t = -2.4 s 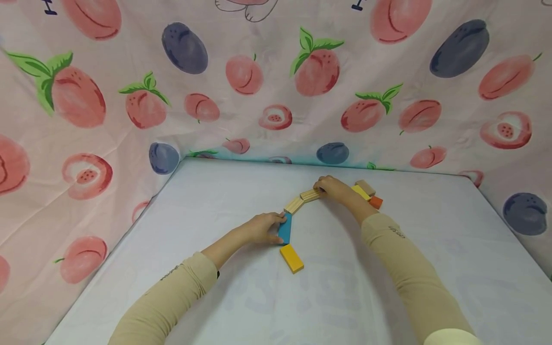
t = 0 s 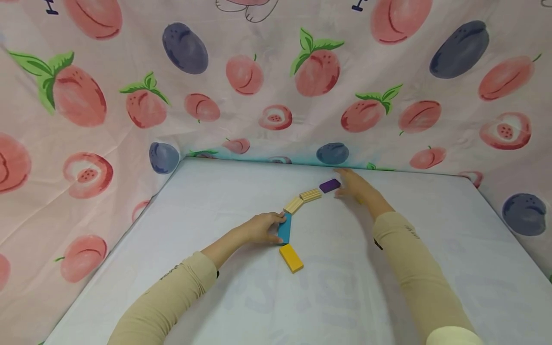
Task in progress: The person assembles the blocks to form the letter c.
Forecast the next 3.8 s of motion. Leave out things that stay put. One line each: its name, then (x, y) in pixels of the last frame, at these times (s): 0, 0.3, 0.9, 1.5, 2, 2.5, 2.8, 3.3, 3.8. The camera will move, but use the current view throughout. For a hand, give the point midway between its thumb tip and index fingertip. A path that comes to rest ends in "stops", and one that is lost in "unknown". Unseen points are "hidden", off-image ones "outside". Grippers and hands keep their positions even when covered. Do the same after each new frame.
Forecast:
purple block: (329, 186) (329, 186) (330, 185) (331, 186) (331, 184) (335, 177) (338, 173) (343, 169) (350, 171)
right hand: (335, 181) (336, 181) (333, 184) (335, 185) (337, 183) (341, 178) (343, 173) (349, 170) (356, 174)

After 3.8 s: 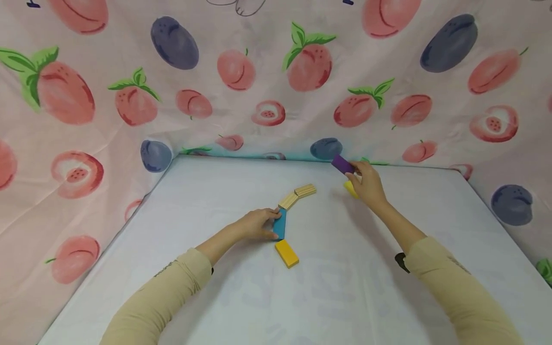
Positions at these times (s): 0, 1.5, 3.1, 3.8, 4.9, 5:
purple block: (343, 166) (340, 209) (315, 263) (312, 273) stops
right hand: (349, 169) (347, 215) (321, 264) (318, 276) (314, 279) (314, 279)

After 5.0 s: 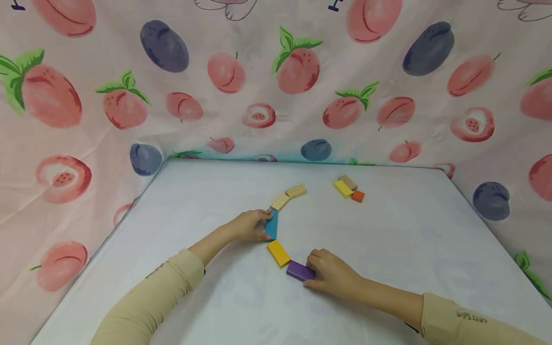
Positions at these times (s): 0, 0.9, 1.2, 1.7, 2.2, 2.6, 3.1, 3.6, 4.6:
right hand: (306, 277) (307, 275) (307, 275) (308, 275) (307, 274) (310, 265) (317, 252) (322, 237) (337, 203)

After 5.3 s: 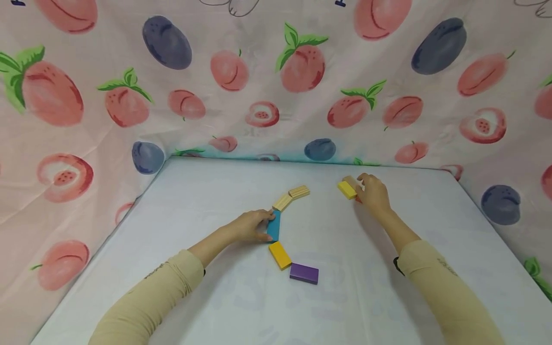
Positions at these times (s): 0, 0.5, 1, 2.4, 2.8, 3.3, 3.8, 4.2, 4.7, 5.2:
plain tan wooden block: (351, 183) (351, 183) (351, 183) (351, 184) (350, 181) (347, 180) (335, 178) (327, 180) (323, 187) (321, 190)
right hand: (359, 184) (362, 180) (359, 180) (356, 187) (357, 183) (352, 180) (340, 178) (333, 180) (327, 185) (324, 190)

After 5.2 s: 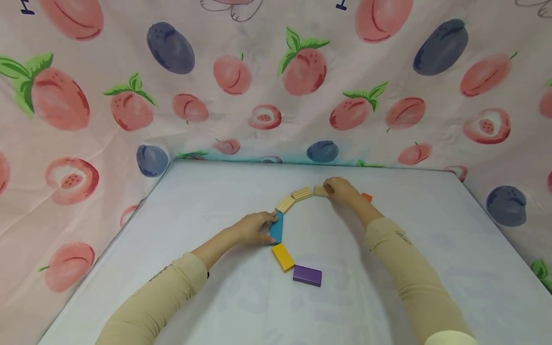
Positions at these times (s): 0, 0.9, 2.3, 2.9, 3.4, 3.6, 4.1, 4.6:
right hand: (327, 192) (325, 192) (326, 190) (326, 188) (334, 188) (335, 190) (341, 194) (344, 191)

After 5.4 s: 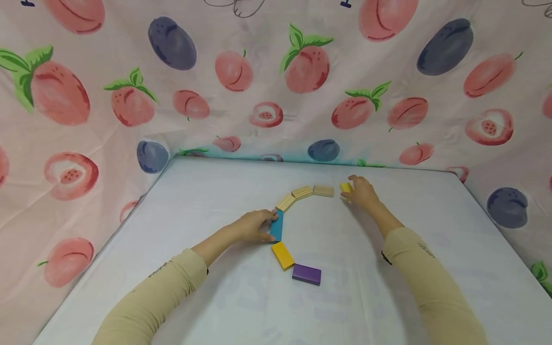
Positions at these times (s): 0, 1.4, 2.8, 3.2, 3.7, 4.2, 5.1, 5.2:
light yellow block: (347, 190) (346, 189) (352, 182) (349, 186) (346, 203) (347, 224) (343, 255) (342, 257)
right hand: (347, 186) (348, 188) (354, 182) (349, 187) (347, 205) (348, 225) (344, 256) (343, 258)

